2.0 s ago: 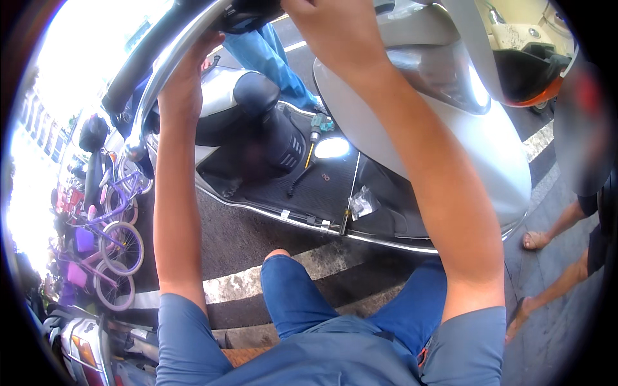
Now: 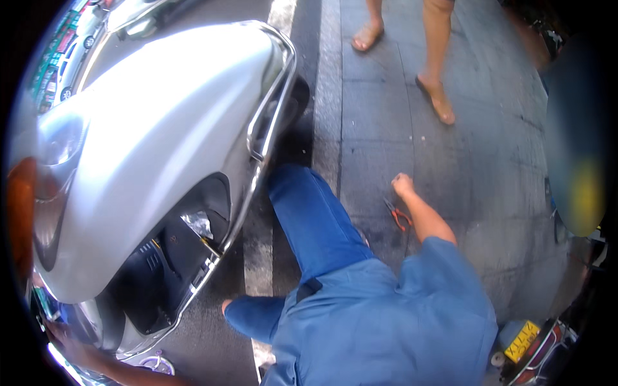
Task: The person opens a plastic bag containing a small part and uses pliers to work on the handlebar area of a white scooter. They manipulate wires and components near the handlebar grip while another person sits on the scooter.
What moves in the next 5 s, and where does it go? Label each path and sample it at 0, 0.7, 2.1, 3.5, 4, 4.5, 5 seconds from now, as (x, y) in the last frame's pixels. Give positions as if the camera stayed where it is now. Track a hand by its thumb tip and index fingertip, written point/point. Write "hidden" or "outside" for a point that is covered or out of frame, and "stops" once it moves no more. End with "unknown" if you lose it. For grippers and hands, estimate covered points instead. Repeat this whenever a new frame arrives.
orange-handled pliers: (398, 215) (373, 177) hidden hidden hidden hidden hidden
right hand: (393, 179)/(395, 179) (382, 170)/(383, 173) unknown

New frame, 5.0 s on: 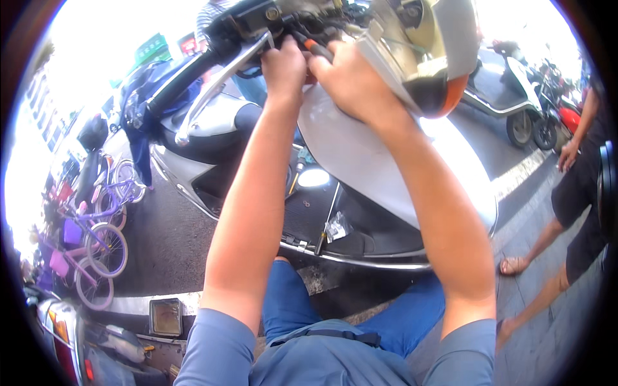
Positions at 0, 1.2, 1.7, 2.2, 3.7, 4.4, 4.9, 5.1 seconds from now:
left hand: (291, 35)/(306, 46) (286, 44)/(288, 45) (289, 48)/(290, 43) (289, 44)/(294, 46) (278, 42)/(290, 47) (274, 44)/(284, 48) (277, 42)/(281, 39) (277, 39)/(279, 34)
right hand: (313, 62)/(328, 58) (324, 62)/(335, 60) (318, 55)/(331, 51) (312, 52)/(323, 53) (322, 47)/(333, 51) (315, 48)/(322, 53) (313, 50)/(322, 54) (316, 46)/(324, 57)

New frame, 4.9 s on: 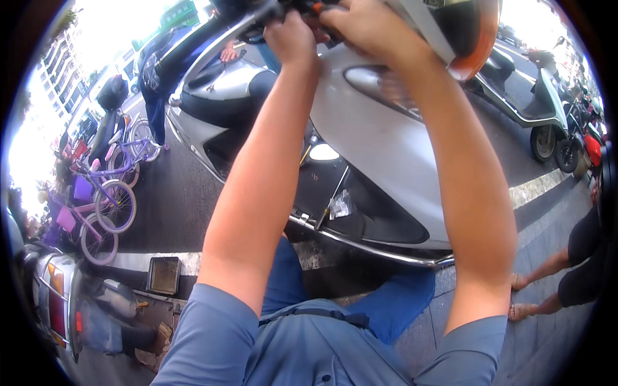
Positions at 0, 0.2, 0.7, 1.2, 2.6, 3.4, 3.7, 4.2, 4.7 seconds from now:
small thin silver metal part: hidden hidden hidden hidden (300, 47) hidden hidden (260, 38) hidden
left hand: (292, 11)/(298, 8) (293, 8)/(296, 4) (290, 12)/(298, 11) (292, 13)/(301, 13) (297, 47)/(296, 32) (257, 48)/(257, 38) (257, 50)/(260, 39) (271, 34)/(263, 31) (279, 23)/(269, 25)
right hand: (326, 20)/(336, 25) (329, 16)/(338, 28) (343, 30)/(348, 28) (334, 22)/(341, 25) (323, 10)/(339, 34) (308, 14)/(322, 25) (310, 9)/(326, 21) (316, 12)/(330, 34) (315, 13)/(326, 32)

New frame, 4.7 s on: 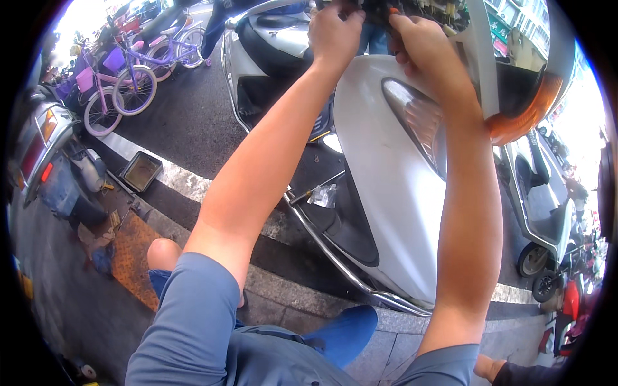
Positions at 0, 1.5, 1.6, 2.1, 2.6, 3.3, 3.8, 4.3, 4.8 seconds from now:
left hand: (360, 10)/(351, 8) (358, 7)/(355, 10) (359, 7)/(355, 9) (365, 9)/(358, 11) (368, 6)/(366, 5) (361, 8)/(357, 5) (364, 4)/outside (367, 2)/outside (363, 4)/(357, 3)
right hand: (393, 19)/(394, 40) (395, 15)/(397, 37) (395, 16)/(397, 37) (392, 25)/(395, 43) (395, 26)/(395, 41) (389, 20)/(396, 44) (403, 37)/(404, 38) (401, 29)/(407, 46) (402, 29)/(407, 50)

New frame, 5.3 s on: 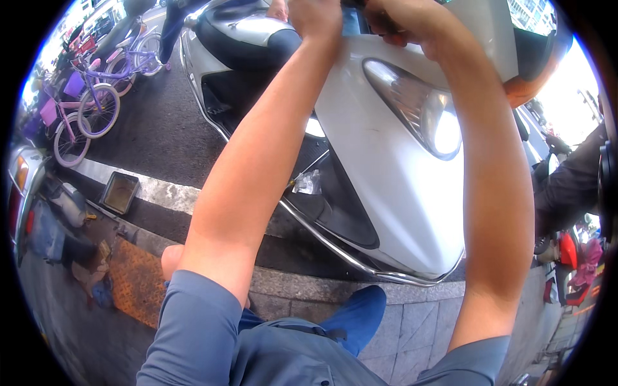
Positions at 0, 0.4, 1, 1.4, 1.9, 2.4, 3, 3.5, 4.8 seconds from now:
small thin silver metal part: hidden hidden hidden hidden (334, 11) (318, 3) (350, 9) (349, 5) hidden
left hand: outside outside outside (331, 8)/outside (332, 8)/outside outside (345, 12)/(341, 4) (346, 8)/(343, 1) outside
right hand: (374, 10)/(379, 24) outside/(373, 25) (370, 2)/(377, 25) (370, 12)/(374, 30) (395, 16)/(394, 27) (386, 8)/(389, 27) (376, 9)/(381, 31) (378, 12)/(378, 32) (380, 11)/(383, 35)

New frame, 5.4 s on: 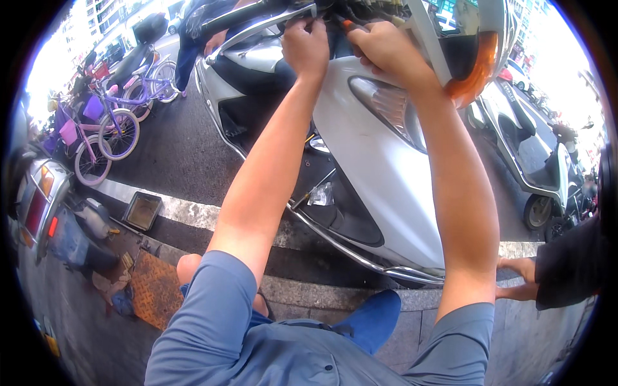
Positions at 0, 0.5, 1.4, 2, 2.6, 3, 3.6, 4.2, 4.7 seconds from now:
right hand: (354, 36)/(360, 55) (353, 32)/(362, 47) (346, 35)/(359, 40) (346, 32)/(357, 36) (337, 37)/(351, 38) (346, 23)/(363, 27) (340, 39)/(356, 53) (342, 39)/(348, 39) (354, 38)/(360, 42)

